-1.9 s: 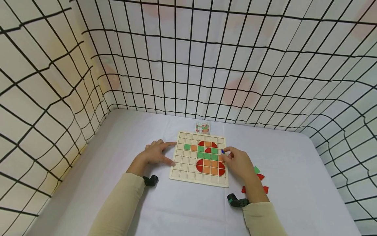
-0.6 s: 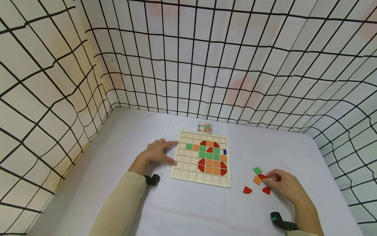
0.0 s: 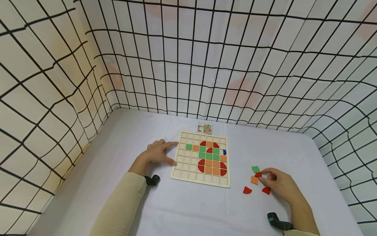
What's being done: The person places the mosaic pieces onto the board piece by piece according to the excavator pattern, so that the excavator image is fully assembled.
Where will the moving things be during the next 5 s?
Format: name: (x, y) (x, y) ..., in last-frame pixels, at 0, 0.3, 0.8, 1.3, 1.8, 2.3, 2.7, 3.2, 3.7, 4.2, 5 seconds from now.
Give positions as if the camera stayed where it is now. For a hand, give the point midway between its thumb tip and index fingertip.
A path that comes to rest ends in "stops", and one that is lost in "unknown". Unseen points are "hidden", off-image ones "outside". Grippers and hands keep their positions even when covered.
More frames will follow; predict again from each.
red quarter-circle mosaic piece: (258, 175) (257, 175) (253, 172) (236, 163) (219, 155) (200, 150) (191, 147) (184, 147) stops
right hand: (262, 176) (261, 177) (256, 172) (241, 165) (223, 157) (204, 152) (194, 148) (188, 147) (186, 147) (186, 146) (211, 148)

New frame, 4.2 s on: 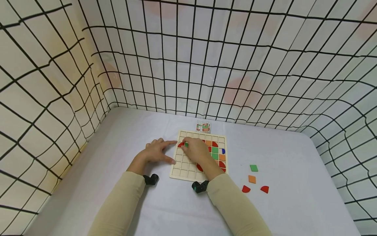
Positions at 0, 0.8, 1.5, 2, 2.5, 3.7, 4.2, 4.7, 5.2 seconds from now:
green square mosaic piece: (254, 168) (254, 168) (254, 168) (254, 168) (254, 168) (246, 164) (227, 159) (208, 156) (192, 154)
right hand: (185, 145) (210, 147) (243, 157) (260, 167) (258, 169) (250, 166) (232, 161) (212, 159) (195, 156)

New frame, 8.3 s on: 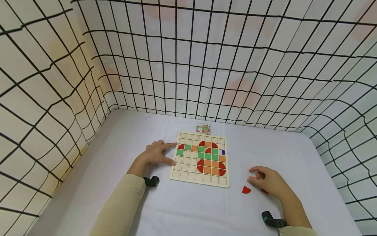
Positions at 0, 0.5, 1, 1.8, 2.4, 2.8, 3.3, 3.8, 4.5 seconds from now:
orange square mosaic piece: (252, 180) (253, 180) (252, 180) (241, 172) (222, 165) (208, 163) (194, 162) (183, 160) (179, 158)
right hand: (249, 176) (256, 181) (256, 181) (245, 174) (227, 167) (212, 165) (198, 164) (186, 161) (183, 159)

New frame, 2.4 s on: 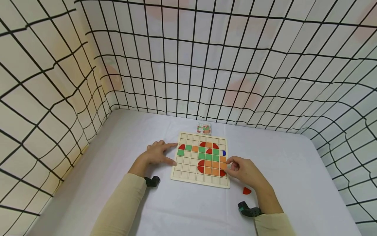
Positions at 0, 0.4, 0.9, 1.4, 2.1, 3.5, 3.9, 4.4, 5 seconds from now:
orange square mosaic piece: (223, 166) (209, 163) (195, 162) (184, 160) (179, 159) stops
right hand: (228, 168) (213, 166) (199, 164) (187, 161) (184, 160) (223, 168) (241, 178) (247, 191) (245, 191)

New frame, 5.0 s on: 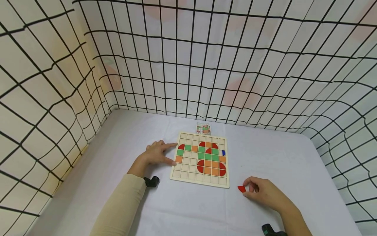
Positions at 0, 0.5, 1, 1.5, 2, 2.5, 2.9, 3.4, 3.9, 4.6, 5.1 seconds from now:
red quarter-circle mosaic piece: (242, 189) (239, 186) (230, 183) (218, 178) (204, 175) (191, 170) (185, 168) (185, 167) (180, 166) stops
right hand: (245, 190) (242, 188) (233, 185) (221, 182) (208, 179) (195, 172) (187, 170) (187, 169) (183, 168) stops

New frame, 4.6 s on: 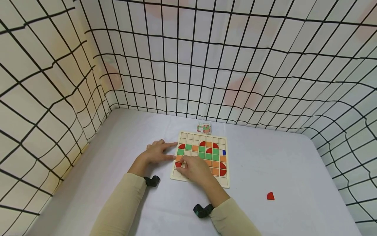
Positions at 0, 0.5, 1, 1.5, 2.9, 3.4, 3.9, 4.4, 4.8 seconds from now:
red quarter-circle mosaic piece: (270, 196) (270, 196) (270, 196) hidden (261, 185) (257, 187) (256, 188) (249, 185) (235, 177)
right hand: (181, 166) (182, 165) (205, 165) (240, 170) (262, 189) (259, 187) (256, 189) (249, 187) (235, 179)

